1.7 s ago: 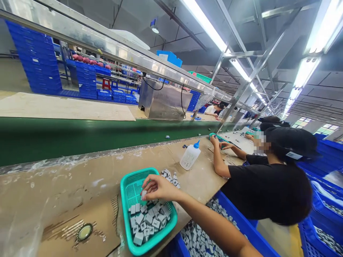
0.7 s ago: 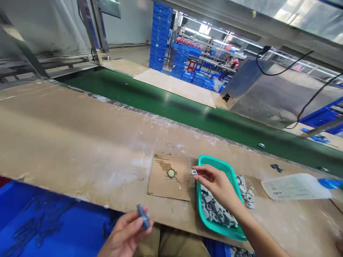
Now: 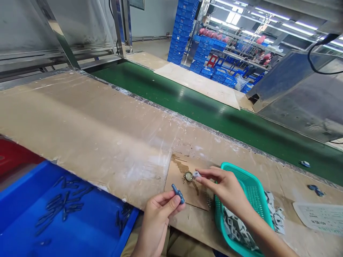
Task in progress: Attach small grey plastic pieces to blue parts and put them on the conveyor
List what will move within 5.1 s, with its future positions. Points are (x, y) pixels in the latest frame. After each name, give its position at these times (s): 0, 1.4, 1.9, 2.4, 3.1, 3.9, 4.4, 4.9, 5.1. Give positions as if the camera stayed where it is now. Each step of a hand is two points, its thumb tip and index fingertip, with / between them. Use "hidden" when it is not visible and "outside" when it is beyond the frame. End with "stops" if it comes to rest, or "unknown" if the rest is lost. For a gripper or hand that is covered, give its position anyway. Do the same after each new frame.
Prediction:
small grey plastic piece: (197, 174) (270, 141) stops
dark blue plastic part: (178, 193) (267, 142) stops
small grey plastic piece: hidden hidden (244, 199) (258, 196) (185, 181) hidden (214, 171) (257, 142) (275, 151)
dark blue plastic part: hidden hidden hidden hidden (119, 237) (190, 235) (205, 166) (252, 157) (273, 153)
right hand: (196, 178)/(193, 173) (255, 147)/(252, 145) (228, 198)/(223, 190) (238, 190)/(229, 186) (197, 181)/(188, 175) (209, 240)/(207, 229) (213, 171)/(212, 160) (247, 140)/(247, 137) (245, 168)/(240, 164)

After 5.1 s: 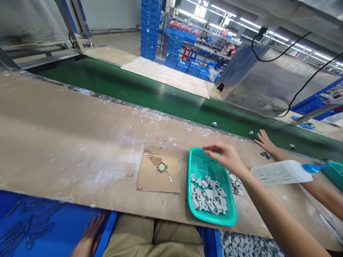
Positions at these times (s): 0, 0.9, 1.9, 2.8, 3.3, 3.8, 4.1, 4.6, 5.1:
small grey plastic piece: hidden (174, 176) (115, 203) (194, 131) (208, 133) stops
dark blue plastic part: hidden (80, 247) (110, 220) (191, 132) (208, 134) stops
small grey plastic piece: hidden hidden hidden hidden hidden (198, 181) (185, 172) (150, 175) (125, 210)
dark blue plastic part: hidden hidden hidden hidden hidden (101, 219) (81, 242) (79, 246) (101, 219)
left hand: (103, 226)/(110, 217) (90, 245)/(86, 230) (136, 216)/(133, 215) unknown
right hand: (206, 151)/(203, 148) (185, 177)/(186, 173) (164, 192)/(159, 180) (197, 132)/(198, 128) (208, 140)/(206, 137) (201, 182)/(196, 178) (193, 174)/(186, 168) (164, 172)/(159, 163) (164, 204)/(163, 189)

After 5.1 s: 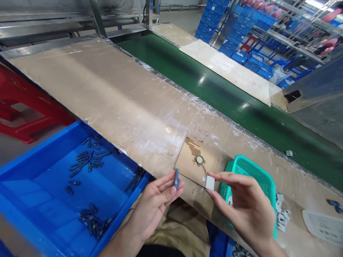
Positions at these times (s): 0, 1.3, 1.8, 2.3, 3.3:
small grey plastic piece: (210, 183) (273, 128) (299, 139) stops
dark blue plastic part: (176, 178) (270, 129) (297, 140) stops
small grey plastic piece: hidden hidden hidden (262, 183) (201, 158)
right hand: (213, 192)/(222, 179) (269, 126)/(274, 125) (257, 194)/(252, 186) (248, 183)/(242, 177) (205, 161)/(199, 158)

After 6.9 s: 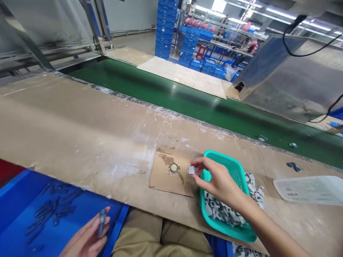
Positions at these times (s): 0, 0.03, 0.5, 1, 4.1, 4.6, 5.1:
small grey plastic piece: (192, 170) (187, 169) (169, 168) (172, 183) (252, 133) stops
dark blue plastic part: hidden hidden (146, 215) (168, 197) (250, 135) stops
small grey plastic piece: hidden hidden hidden hidden (214, 175) (183, 167) (171, 168)
right hand: (196, 175)/(192, 167) (192, 174)/(188, 167) (178, 168)/(170, 168) (182, 188)/(180, 177) (216, 180)/(210, 176) (189, 172)/(182, 171) (177, 170)/(167, 161)

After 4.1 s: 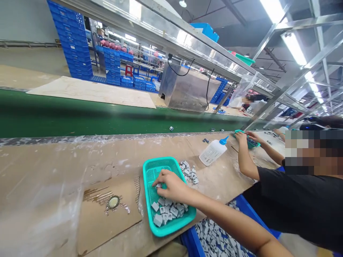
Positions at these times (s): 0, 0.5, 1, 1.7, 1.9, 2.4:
small grey plastic piece: (158, 186) (119, 201) (106, 212) (116, 255) (120, 251) outside
right hand: (161, 189)/(155, 189) (126, 203)/(119, 206) (115, 209)/(97, 206) (132, 251)/(112, 247) (134, 249)/(118, 243) (136, 255)/(116, 253)

